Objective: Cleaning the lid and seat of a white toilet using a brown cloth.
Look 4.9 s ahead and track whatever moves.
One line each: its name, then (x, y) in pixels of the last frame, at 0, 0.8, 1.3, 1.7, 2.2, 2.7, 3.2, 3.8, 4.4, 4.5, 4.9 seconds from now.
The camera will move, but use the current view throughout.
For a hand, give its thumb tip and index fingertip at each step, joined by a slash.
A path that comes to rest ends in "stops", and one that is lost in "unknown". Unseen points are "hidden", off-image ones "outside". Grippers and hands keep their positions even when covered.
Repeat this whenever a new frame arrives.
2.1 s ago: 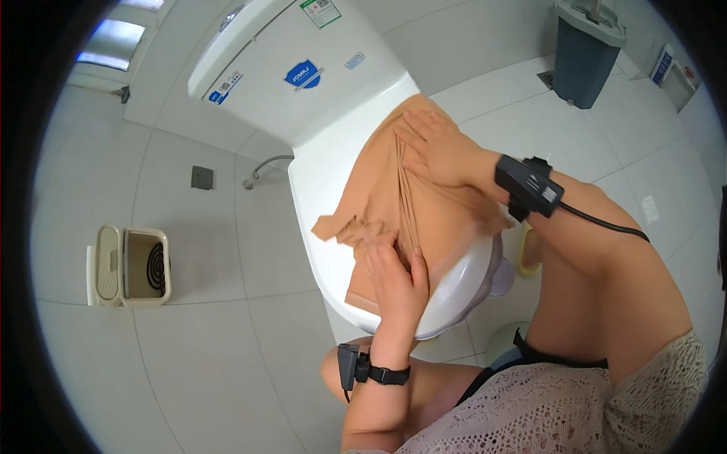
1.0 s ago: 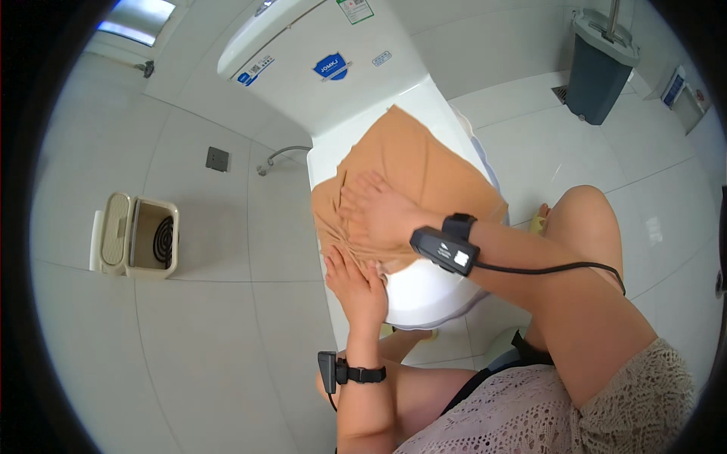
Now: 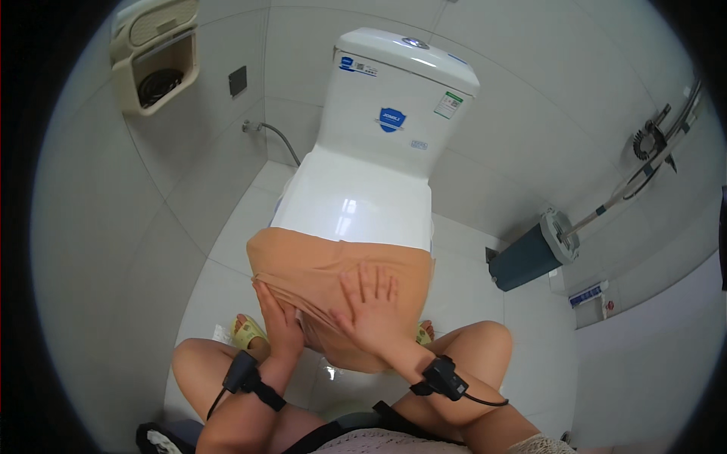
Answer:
brown cloth: (338, 289) (327, 271) (343, 311) (341, 301) (378, 265) (378, 289) (379, 247) (364, 211) (319, 211) (319, 217) (366, 256)
left hand: (287, 302)/(262, 280) (275, 305)/(297, 293) (320, 327)/(346, 319) (279, 319)/(283, 306) (380, 313)/(376, 279) (376, 338)/(377, 301) (374, 289)/(365, 262) (381, 276)/(369, 253) (361, 290)/(359, 284) (352, 292)/(349, 291) (321, 286)/(316, 284)
right hand: (338, 307)/(348, 272) (272, 278)/(270, 245) (341, 343)/(336, 310) (355, 296)/(371, 263) (426, 247)/(428, 243) (430, 292)/(406, 289) (427, 218)/(422, 226) (362, 166)/(373, 169) (285, 225)/(277, 210) (284, 235)/(274, 217) (353, 238)/(365, 214)

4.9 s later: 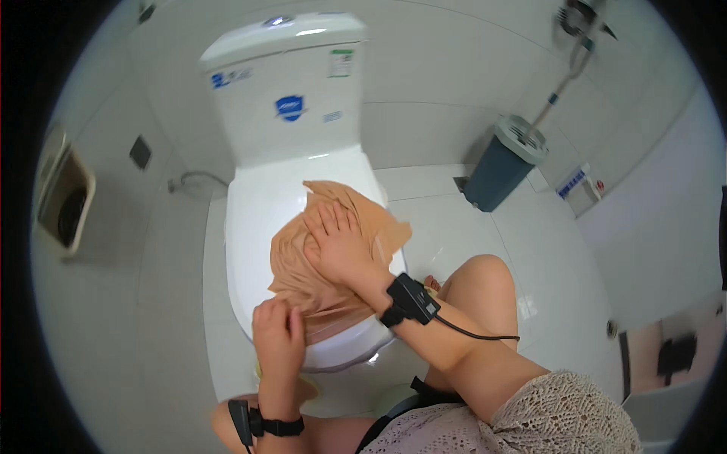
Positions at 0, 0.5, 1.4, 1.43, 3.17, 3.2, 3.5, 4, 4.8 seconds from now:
brown cloth: (326, 259) (323, 282) (335, 262) (334, 266) (314, 290) (315, 290) (312, 288) (313, 273) (315, 286)
left hand: (297, 313)/(292, 312) (266, 304)/(252, 287) (338, 301)/(323, 268) (341, 306)/(327, 273) (331, 312)/(302, 284) (332, 316)/(303, 288) (321, 304)/(293, 274) (312, 272)/(284, 248) (341, 322)/(321, 292)
right hand: (306, 247)/(307, 217) (322, 298)/(325, 258) (346, 254)/(360, 222) (347, 262)/(361, 229) (341, 312)/(331, 274) (342, 316)/(330, 279) (331, 308)/(313, 276) (324, 263)/(315, 226) (354, 320)/(339, 292)

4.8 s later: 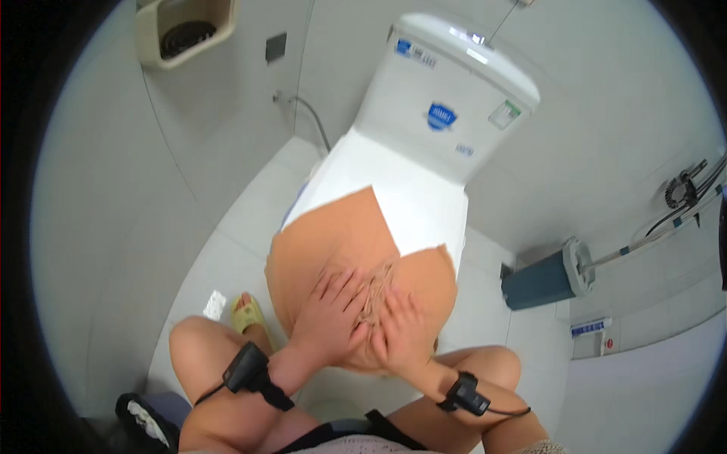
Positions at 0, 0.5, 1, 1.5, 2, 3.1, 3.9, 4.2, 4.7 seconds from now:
brown cloth: (363, 278) (355, 267) (367, 262) (364, 276) (350, 269) (364, 273) (340, 274) (351, 293) (368, 306)
left hand: (365, 324)/(366, 287) (348, 273)/(341, 238) (363, 269)/(354, 232) (361, 295)/(359, 263) (318, 272)/(312, 241) (335, 296)/(343, 265) (282, 259)/(270, 235) (293, 311)/(281, 278) (364, 355)/(362, 320)
right hand: (375, 328)/(380, 297) (354, 285)/(358, 249) unknown

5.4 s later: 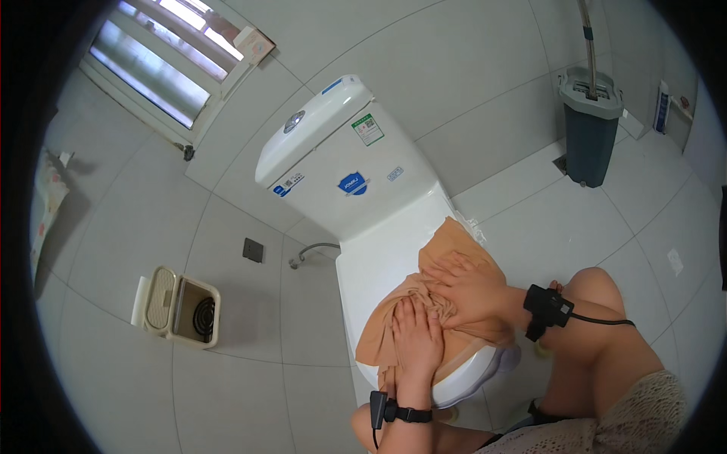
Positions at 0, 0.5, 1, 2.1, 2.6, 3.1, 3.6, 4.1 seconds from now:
brown cloth: (437, 301) (422, 321) (430, 343) (388, 283) (367, 304) (379, 333) (427, 320) (391, 300)
left hand: (435, 315)/(417, 298) (388, 347)/(373, 336) (423, 373)/(405, 360) (401, 317)/(385, 305) (378, 326)/(378, 329) (390, 344)/(401, 355) (451, 343)/(448, 345) (414, 337)/(388, 324)
right hand: (443, 323)/(428, 284) (398, 356)/(382, 327) (429, 384)/(410, 354) unknown

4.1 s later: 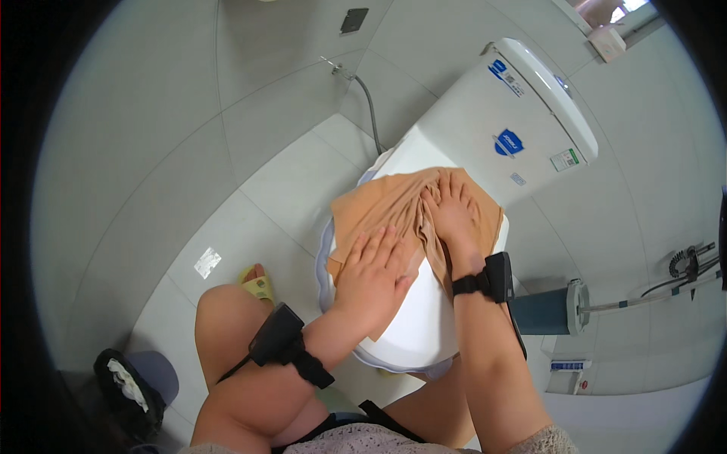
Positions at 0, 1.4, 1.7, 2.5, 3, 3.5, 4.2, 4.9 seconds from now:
brown cloth: (409, 221) (382, 304) (411, 328) (402, 330) (407, 335) (409, 308) (425, 295) (412, 315)
left hand: (407, 278)/(400, 239) (371, 337)/(397, 331) (372, 334)/(396, 322) (324, 305)/(305, 283) (396, 349)/(388, 303) (436, 323)/(443, 289) (445, 347)/(467, 321) (417, 360)/(437, 332)
right hand: (421, 191)/(443, 172) (347, 347)/(335, 324) (389, 362)/(383, 343) (381, 356)/(396, 335) (418, 342)/(434, 332) (418, 304)/(397, 291) (417, 279)/(403, 266) (390, 323)/(377, 308)

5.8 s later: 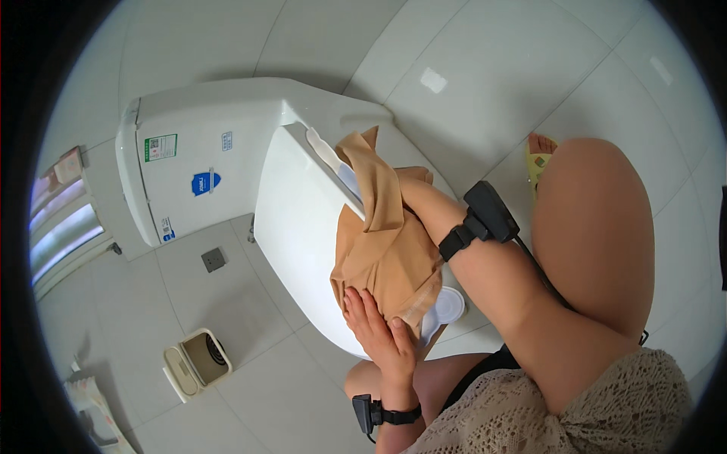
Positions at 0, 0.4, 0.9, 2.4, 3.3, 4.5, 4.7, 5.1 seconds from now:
brown cloth: (384, 238) (371, 227) (382, 248) (381, 246) (367, 217) (365, 244) (357, 269) (335, 218)
left hand: (393, 317)/(363, 290) (402, 311)/(366, 284) (402, 303)/(363, 279) (415, 308)/(373, 288) (415, 305)/(369, 282) (410, 305)/(372, 285) (372, 304)/(340, 286) (362, 275)/(330, 259)
right hand: (336, 177)/(337, 161) (331, 167)/(332, 152) (354, 198)/(340, 180) (367, 189)/(357, 182) (320, 117)/(318, 125) (339, 208)/(327, 192) (359, 267)/(333, 232) (304, 177)/(294, 129)

